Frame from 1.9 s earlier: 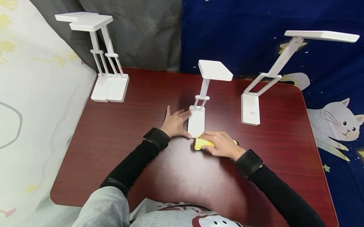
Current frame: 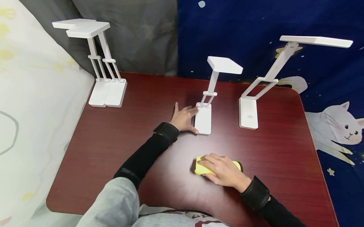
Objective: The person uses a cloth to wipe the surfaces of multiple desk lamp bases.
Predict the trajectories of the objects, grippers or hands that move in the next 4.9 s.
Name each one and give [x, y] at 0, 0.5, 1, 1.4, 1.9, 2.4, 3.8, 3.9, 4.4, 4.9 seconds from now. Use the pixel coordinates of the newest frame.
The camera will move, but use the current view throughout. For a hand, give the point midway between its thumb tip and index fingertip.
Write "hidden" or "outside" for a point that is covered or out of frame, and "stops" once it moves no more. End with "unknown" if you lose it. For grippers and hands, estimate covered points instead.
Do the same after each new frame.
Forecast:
yellow cleaning cloth: [212, 166] [223, 168] [222, 167] [221, 165] [222, 165] [219, 163] [204, 134] [201, 131] [200, 139] [201, 157]
white folding desk lamp: [210, 94] [227, 83] stops
white folding desk lamp: [109, 61] [109, 61] [109, 61] [109, 61] [110, 62] [127, 75] [193, 104] stops
left hand: [202, 121] [216, 111] [211, 103] [140, 85] [121, 95] [138, 107] [187, 135] [187, 136] unknown
right hand: [204, 169] [215, 169] [215, 168] [214, 165] [215, 165] [213, 162] [198, 133] [195, 130] [193, 137] [193, 156]

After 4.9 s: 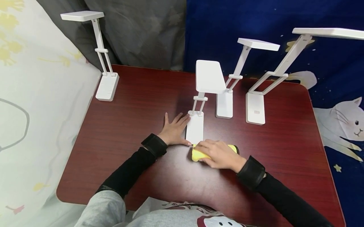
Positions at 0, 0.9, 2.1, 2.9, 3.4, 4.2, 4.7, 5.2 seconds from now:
yellow cleaning cloth: [208, 153] [204, 136] [211, 135] [223, 119] [217, 128] [219, 126] [215, 129] [214, 150]
right hand: [200, 151] [194, 137] [203, 134] [218, 116] [211, 125] [213, 124] [209, 124] [207, 148]

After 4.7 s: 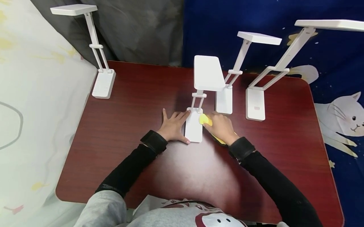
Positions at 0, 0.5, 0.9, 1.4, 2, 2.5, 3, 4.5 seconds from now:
yellow cleaning cloth: [214, 126] [213, 148] [194, 155] [203, 152] [204, 152] [207, 152] [215, 130] [200, 124]
right hand: [208, 122] [206, 146] [185, 157] [194, 151] [196, 154] [198, 151] [208, 129] [193, 123]

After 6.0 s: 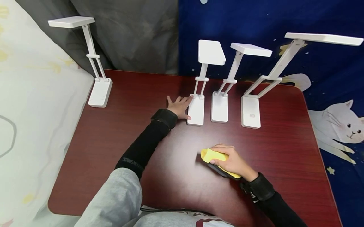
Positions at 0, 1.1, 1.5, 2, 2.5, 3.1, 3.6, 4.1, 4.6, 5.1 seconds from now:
yellow cleaning cloth: [218, 160] [223, 164] [226, 165] [226, 166] [223, 166] [222, 166] [222, 166] [223, 166] [212, 144] [204, 140]
white folding desk lamp: [93, 56] [93, 57] [93, 57] [96, 62] [114, 81] [153, 100] [183, 109] [200, 110] stops
left hand: [194, 107] [106, 94] [105, 96] [109, 101] [127, 120] [159, 140] [184, 149] [200, 149] [190, 140] [192, 142]
right hand: [211, 157] [218, 160] [220, 162] [220, 163] [218, 162] [217, 163] [217, 163] [218, 163] [206, 144] [198, 140]

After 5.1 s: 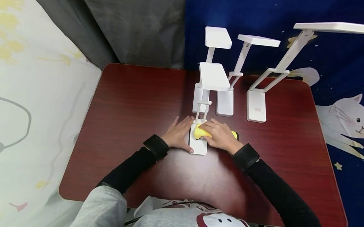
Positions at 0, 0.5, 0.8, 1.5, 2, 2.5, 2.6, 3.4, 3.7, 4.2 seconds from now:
yellow cleaning cloth: [209, 134] [211, 150] [212, 156] [203, 132] [205, 146] [210, 157] [213, 140] [213, 147] [212, 157] [229, 130]
right hand: [203, 133] [205, 149] [205, 157] [195, 132] [197, 146] [203, 154] [205, 143] [207, 147] [205, 157] [221, 127]

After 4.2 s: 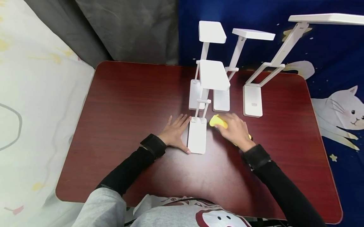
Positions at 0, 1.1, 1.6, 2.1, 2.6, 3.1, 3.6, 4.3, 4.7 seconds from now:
yellow cleaning cloth: [225, 126] [226, 147] [223, 128] [224, 149] [227, 131] [224, 134] [223, 159] [206, 163] [222, 163]
right hand: [218, 124] [218, 144] [214, 124] [213, 146] [217, 130] [213, 132] [211, 160] [195, 165] [211, 163]

